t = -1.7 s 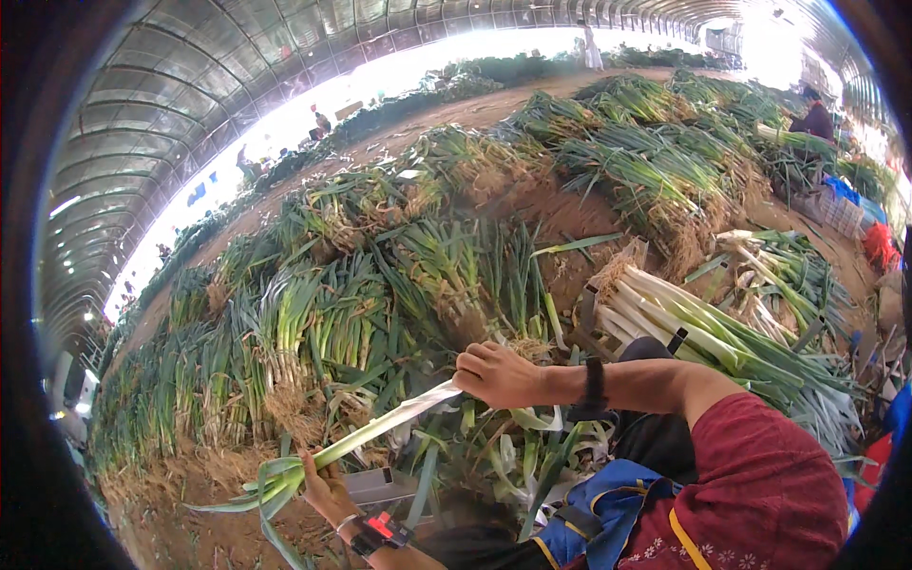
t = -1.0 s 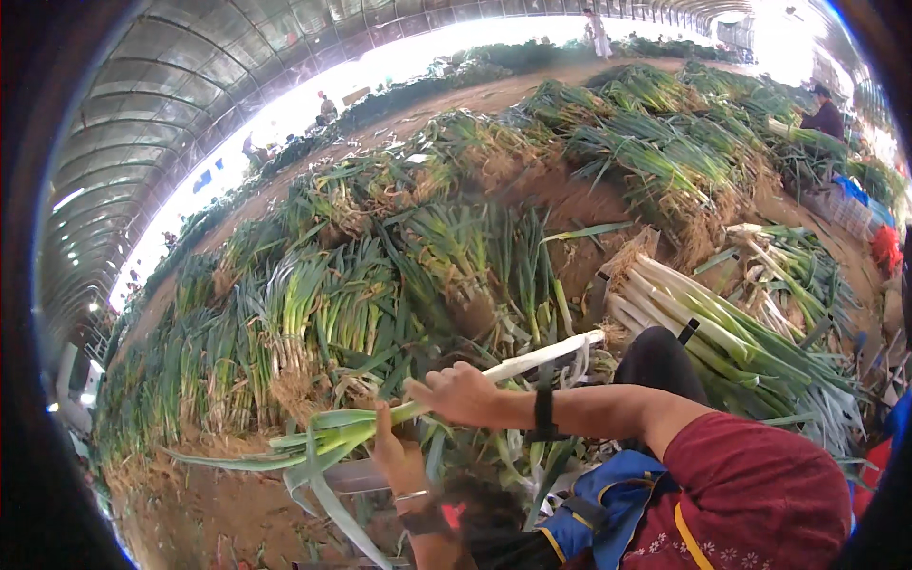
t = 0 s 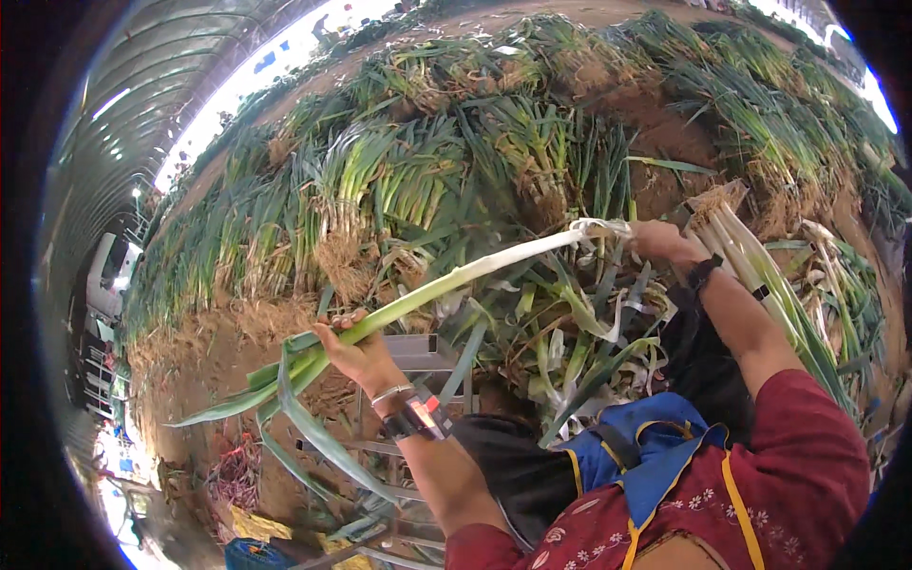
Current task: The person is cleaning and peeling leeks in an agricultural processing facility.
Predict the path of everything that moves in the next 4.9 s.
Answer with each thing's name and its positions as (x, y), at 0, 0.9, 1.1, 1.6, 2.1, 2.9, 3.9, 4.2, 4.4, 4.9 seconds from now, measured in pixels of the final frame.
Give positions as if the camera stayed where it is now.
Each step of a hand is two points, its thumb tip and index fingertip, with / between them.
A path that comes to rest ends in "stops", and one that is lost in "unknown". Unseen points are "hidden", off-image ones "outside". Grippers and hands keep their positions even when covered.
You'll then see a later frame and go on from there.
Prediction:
long leek with straight white stalk: (428, 292) (420, 305) (392, 313) (443, 271) (482, 265) (515, 248) (562, 215) (586, 185) (606, 166) (663, 149)
left hand: (311, 326)/(324, 319) (309, 327)/(318, 311) (273, 368)/(280, 352) (348, 306)/(356, 288) (388, 281)/(407, 275) (384, 287)/(405, 275) (411, 279)/(430, 268) (411, 279)/(432, 270) (410, 277)/(434, 269) (433, 264)/(448, 257)
right hand: (630, 249)/(631, 233) (596, 233)/(601, 230) (659, 243)/(655, 227) (473, 287)/(461, 278) (487, 255)/(478, 263) (577, 200)/(556, 205) (604, 181)/(593, 182) (633, 153)/(622, 155) (661, 129)/(647, 130) (729, 116)/(713, 110)

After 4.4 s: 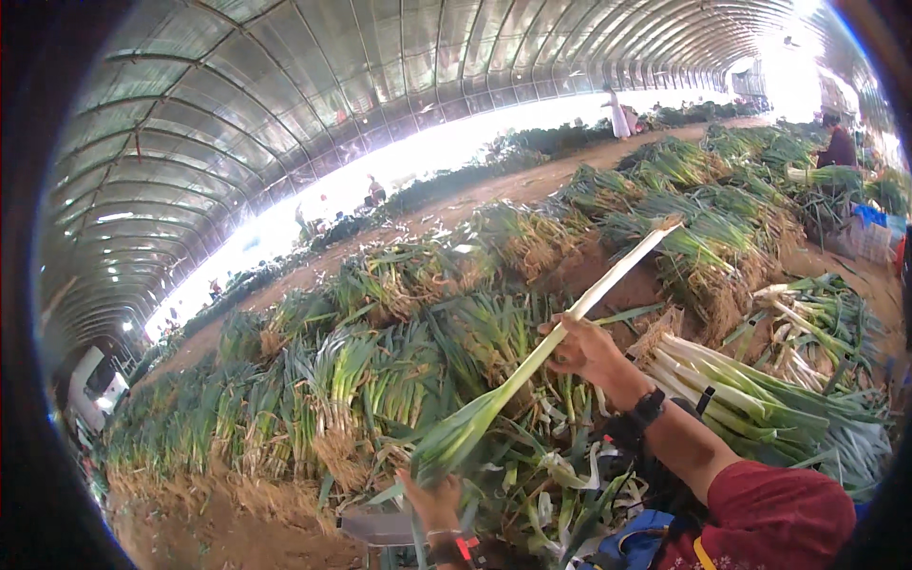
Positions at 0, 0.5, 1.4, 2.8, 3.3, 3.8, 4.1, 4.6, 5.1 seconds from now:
long leek with straight white stalk: (534, 359) (572, 333) (628, 264) (802, 204) (843, 220) (885, 181) (785, 325) (757, 379) (756, 377)
left hand: (397, 469)/(417, 462) (414, 458)/(426, 451) (422, 452)/(437, 450) (404, 466)/(413, 469) (419, 468)/(425, 475) (419, 464)/(424, 467) (411, 473)/(416, 476) (418, 480)/(423, 481) (423, 480)/(427, 482)
right hand: (567, 318)/(557, 322) (618, 280)/(606, 281) (647, 241)/(649, 237) (792, 202)/(775, 180) (834, 227)/(830, 205) (863, 179)/(853, 156) (782, 335)/(773, 320) (755, 379)/(746, 366) (755, 372)/(745, 359)

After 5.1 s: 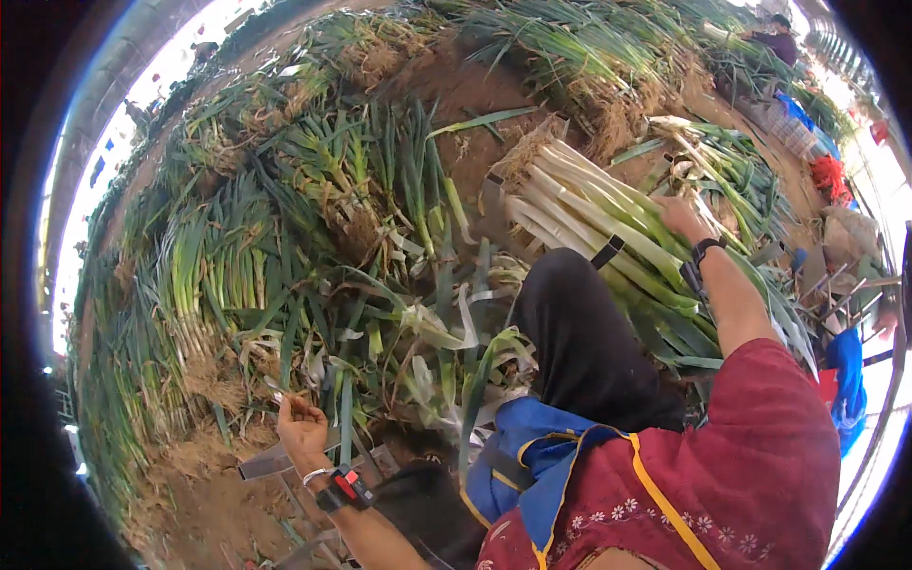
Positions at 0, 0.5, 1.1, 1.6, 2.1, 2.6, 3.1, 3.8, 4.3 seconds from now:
long leek with straight white stalk: (656, 211) (631, 203) (631, 203) hidden hidden hidden hidden hidden hidden
leek with curved white stalk: (416, 202) (416, 202) (416, 202) (416, 202) (416, 202) (416, 202) (391, 193) (407, 178) (406, 189)
left hand: (281, 396)/(286, 397) (283, 396)/(286, 396) (296, 393)/(298, 392) (293, 391)/(294, 385) (290, 407)/(292, 401) (301, 409)/(303, 399) (294, 398)/(296, 388) (285, 384)/(292, 399) (289, 381)/(298, 388)
right hand: (663, 214)/(650, 194) (655, 213)/(650, 201) (577, 173)/(585, 170) (574, 170)/(584, 158) (407, 218)/(413, 220) (442, 284)/(452, 285) (424, 287)/(426, 288) (404, 277)/(407, 281) (421, 268)/(426, 269)

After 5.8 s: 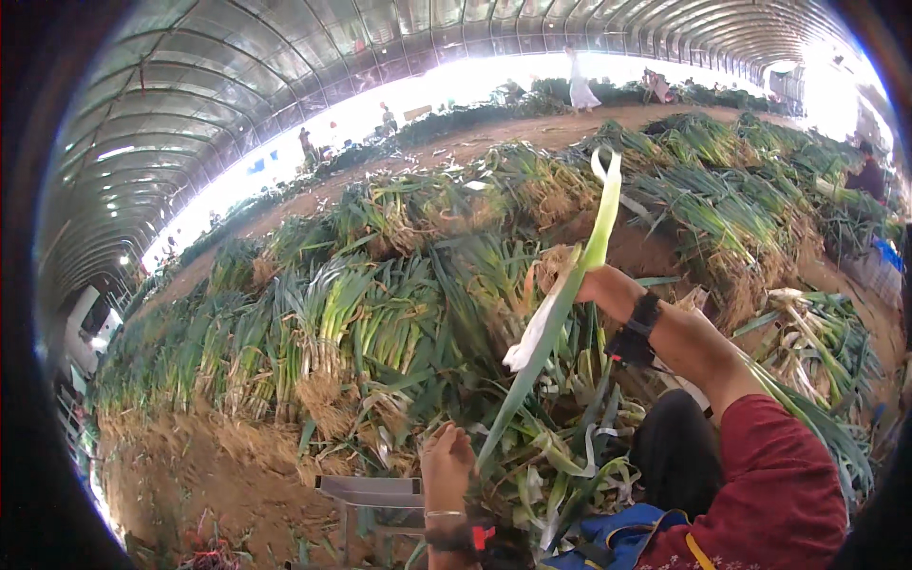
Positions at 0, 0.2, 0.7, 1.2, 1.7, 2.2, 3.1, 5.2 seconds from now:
leek with curved white stalk: (567, 282) (535, 301) (482, 363) (517, 378) (490, 453) (531, 470) (507, 399) (384, 478)
narrow outer leek leaf with white sheath: hidden hidden hidden hidden hidden hidden (451, 326) (552, 401)
left hand: (445, 434)/(445, 430) (448, 442)/(449, 437) (446, 419)/(474, 417) (456, 412)/(484, 412) (505, 420)/(529, 428) (559, 431)/(568, 440) (535, 440)/(519, 412) (272, 478)/(277, 468)
right hand: (558, 256)/(544, 263) (532, 259)/(523, 274) (456, 355)/(456, 366) (472, 405)/(471, 416) (516, 464)/(510, 472) (568, 519)/(563, 513) (512, 377)/(493, 394) (588, 399)/(581, 388)

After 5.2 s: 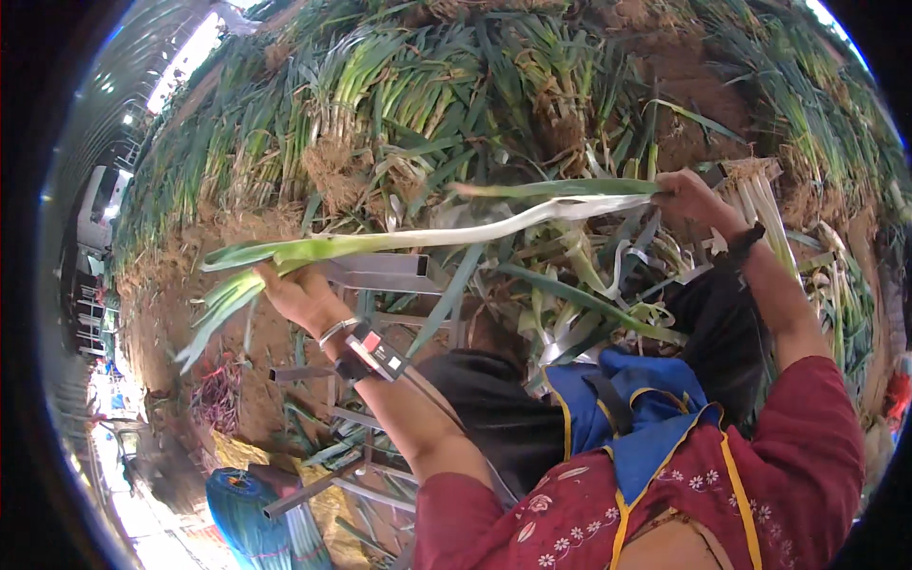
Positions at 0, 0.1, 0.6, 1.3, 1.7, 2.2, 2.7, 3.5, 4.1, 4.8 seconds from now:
leek with curved white stalk: (392, 239) (396, 227) (380, 226) (480, 228) (509, 235) (539, 237) (526, 246) (449, 242) (404, 269) (427, 249)
narrow outer leek leaf with white sheath: (613, 192) (633, 182) (678, 183) hidden hidden hidden hidden hidden hidden hidden
broad outer leek leaf with pale sheath: hidden hidden hidden (460, 170) (502, 182) (575, 206) (610, 232) (684, 225) (755, 162) hidden
left hand: (261, 253)/(270, 239) (265, 248)/(276, 235) (272, 232)/(264, 226) (438, 180)/(434, 173) (483, 183)/(484, 177) (516, 179)/(518, 179) (474, 173)/(482, 168) (313, 204)/(327, 211) (266, 267)/(278, 264) (301, 242)/(310, 236)
right hand: (654, 206)/(650, 191) (671, 191)/(672, 181) (686, 188)/(690, 175) (471, 216)/(468, 204) (515, 233)/(519, 218) (576, 248)/(572, 230) (609, 274)/(591, 245) (681, 244)/(663, 234) (775, 153)/(766, 142) (555, 270)/(555, 292)

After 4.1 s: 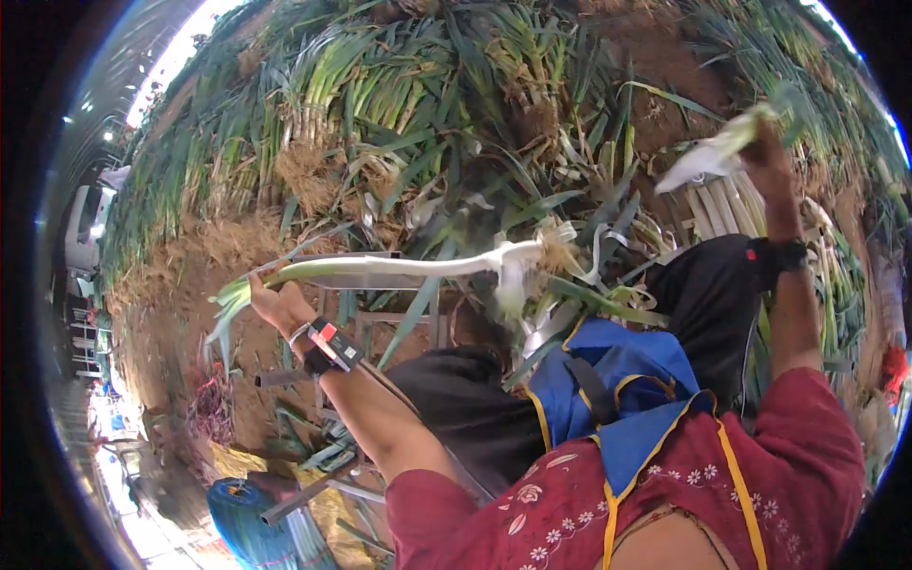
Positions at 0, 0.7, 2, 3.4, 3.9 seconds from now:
leek with curved white stalk: (382, 265) (398, 245) (390, 228) (382, 244) (408, 236)
left hand: (248, 272)/(258, 268) (279, 246)/(288, 239) (272, 207)/(283, 207) (250, 229)/(263, 231) (310, 219)/(292, 208)
right hand: (755, 129)/(745, 119) (525, 258)/(527, 281) (488, 257)/(483, 241) (626, 197)/(628, 183) (593, 271)/(571, 262)

